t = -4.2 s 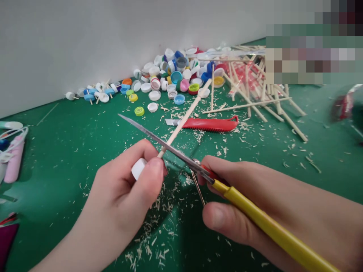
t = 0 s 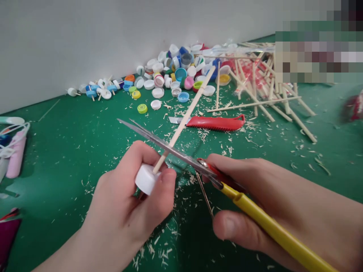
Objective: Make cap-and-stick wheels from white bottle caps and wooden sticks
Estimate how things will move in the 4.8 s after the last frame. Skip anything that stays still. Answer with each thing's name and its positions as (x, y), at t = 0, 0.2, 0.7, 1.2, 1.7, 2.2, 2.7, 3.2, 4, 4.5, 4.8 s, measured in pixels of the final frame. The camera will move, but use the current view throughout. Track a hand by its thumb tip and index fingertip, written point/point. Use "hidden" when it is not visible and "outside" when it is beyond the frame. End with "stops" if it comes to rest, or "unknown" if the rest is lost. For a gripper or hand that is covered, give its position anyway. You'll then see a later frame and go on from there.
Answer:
scissors with red and yellow handles: (213, 178) (212, 178) (212, 178) (208, 169) (223, 161) (268, 80) (274, 98) (280, 115) stops
white bottle cap with short wooden axle: (147, 179) (144, 175) (150, 181) (152, 168) (118, 142) (138, 144) (153, 149) (160, 152) (161, 162) (162, 173) (164, 172)
long wooden stick: (192, 107) (197, 109) (193, 109) (198, 102) (135, 91) (174, 101) (197, 127) (202, 157) (204, 168) (205, 168) (205, 162)
left hand: (175, 162)/(159, 183) (167, 155)/(159, 180) (164, 157)/(165, 185) (157, 150)/(164, 170) (127, 131)/(130, 141) (146, 139)/(145, 141) (157, 148)/(159, 147) (165, 158)/(169, 158) (172, 163)/(169, 169) (172, 163)/(168, 169) (175, 169)/(171, 165)
right hand: (201, 225)/(210, 198) (205, 227)/(204, 193) (185, 202)/(212, 196) (197, 236)/(207, 181) (218, 210)/(204, 173) (252, 92)/(270, 99) unknown

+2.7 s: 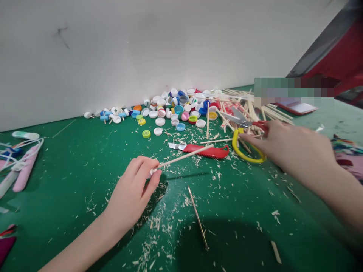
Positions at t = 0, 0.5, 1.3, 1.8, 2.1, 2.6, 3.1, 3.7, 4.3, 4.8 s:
scissors with red and yellow handles: (248, 135) (255, 148) stops
white bottle cap with short wooden axle: (154, 171) (160, 174) (160, 182) (160, 193) (162, 192) (169, 200) (189, 203) (187, 181) (233, 191) (213, 189)
long wooden stick: (189, 155) (194, 180) (196, 190) (197, 191) (196, 186) (183, 179) (185, 176) stops
left hand: (157, 170)/(159, 169) (164, 179)/(166, 180) (169, 184)/(166, 189) (169, 184)/(166, 189) (171, 190)/(168, 186) (193, 208)/(172, 194) (204, 214)/(198, 197) (191, 186)/(195, 175) (181, 183)/(180, 171) (181, 182)/(179, 174)

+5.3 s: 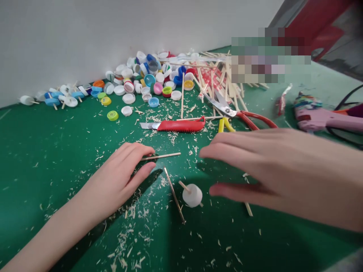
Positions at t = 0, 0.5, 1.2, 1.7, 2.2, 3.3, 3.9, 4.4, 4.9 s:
white bottle cap with short wooden axle: (192, 195) (192, 195) hidden hidden hidden (138, 125) (136, 123) (185, 157) (336, 173)
left hand: (153, 162)/(155, 156) (159, 169)/(159, 160) (144, 160)/(148, 155) (112, 171)/(123, 169) (126, 211)/(125, 216) (125, 205)/(127, 212) (123, 203)/(128, 210) (144, 189)/(151, 174) (306, 178)/(316, 171)
right hand: (214, 189)/(208, 163) (183, 218)/(156, 214) (154, 228)/(162, 226) unknown

